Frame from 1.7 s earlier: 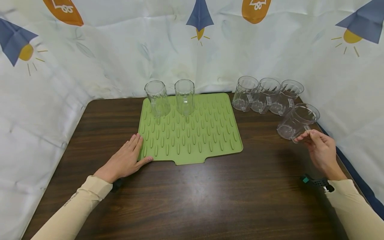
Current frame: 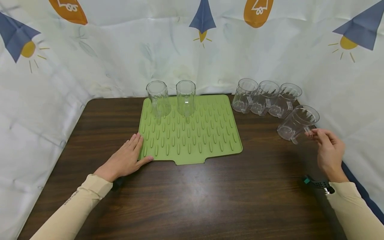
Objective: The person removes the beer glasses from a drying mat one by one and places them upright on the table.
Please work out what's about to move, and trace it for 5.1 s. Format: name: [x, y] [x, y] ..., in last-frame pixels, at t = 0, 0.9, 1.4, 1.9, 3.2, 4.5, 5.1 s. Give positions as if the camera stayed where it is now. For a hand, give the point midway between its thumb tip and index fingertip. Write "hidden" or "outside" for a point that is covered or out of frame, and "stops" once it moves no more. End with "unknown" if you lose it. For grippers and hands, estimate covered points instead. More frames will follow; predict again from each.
right hand: [313, 130] [308, 116] [282, 115] [258, 114] [220, 115] [198, 109] [189, 110]

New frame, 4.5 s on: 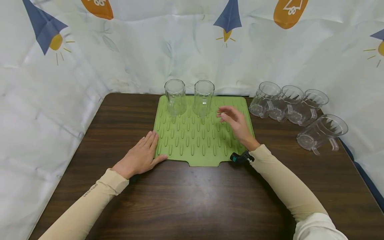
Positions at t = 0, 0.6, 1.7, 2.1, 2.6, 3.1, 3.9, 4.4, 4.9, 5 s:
clear beer mug with handle: [203, 98] [203, 98] [203, 98] [203, 98] [203, 97] [204, 97] [207, 98] [213, 99] [216, 99] [217, 100]
right hand: [216, 111] [206, 111] [198, 108] [195, 109] [193, 108] [193, 109] [194, 112] [200, 114] [205, 118] [206, 120]

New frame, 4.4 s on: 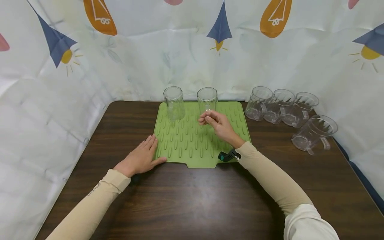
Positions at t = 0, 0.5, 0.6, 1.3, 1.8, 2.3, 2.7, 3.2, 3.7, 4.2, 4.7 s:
clear beer mug with handle: [208, 103] [211, 103] [212, 104] [216, 109] [219, 114] [218, 118] [217, 122] [218, 126] [217, 128] stops
left hand: [155, 149] [162, 145] [164, 143] [177, 136] [185, 134] [190, 131] [192, 128] [196, 129] [198, 132] stops
right hand: [197, 117] [201, 121] [202, 122] [208, 128] [212, 133] [216, 137] [218, 144] [218, 149] [217, 151] stops

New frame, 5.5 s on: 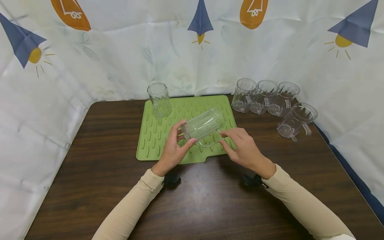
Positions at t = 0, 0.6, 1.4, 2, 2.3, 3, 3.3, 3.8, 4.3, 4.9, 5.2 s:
clear beer mug with handle: [203, 124] [204, 123] [208, 121] [210, 121] [211, 122] [210, 123] [211, 123] [211, 122] [213, 122] [219, 118] [224, 116]
left hand: [184, 130] [186, 130] [188, 128] [192, 128] [192, 129] [192, 129] [191, 129] [190, 128] [186, 129] [178, 132] [170, 136]
right hand: [215, 139] [222, 139] [224, 135] [225, 132] [225, 132] [226, 133] [226, 133] [226, 133] [229, 132] [236, 128] [240, 125]

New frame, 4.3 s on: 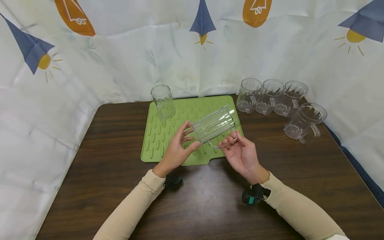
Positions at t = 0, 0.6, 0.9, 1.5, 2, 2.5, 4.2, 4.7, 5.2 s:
clear beer mug with handle: [215, 123] [221, 120] [225, 118] [235, 118] [244, 118] [257, 117] [275, 121] [276, 120] [278, 121]
left hand: [189, 131] [180, 134] [173, 138] [159, 144] [151, 150] [147, 153] [144, 152] unknown
right hand: [232, 134] [238, 129] [242, 127] [247, 126] [255, 126] [264, 127] [279, 130] [281, 130] [283, 128]

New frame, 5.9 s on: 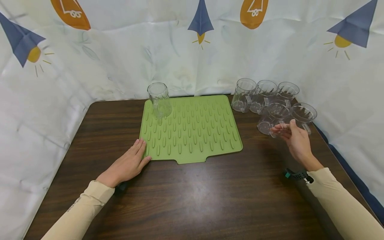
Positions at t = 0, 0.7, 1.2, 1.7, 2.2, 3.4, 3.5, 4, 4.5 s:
right hand: [279, 124] [289, 126] [299, 121] [287, 118] [264, 114] [219, 105] [215, 105] [197, 104] [182, 106]

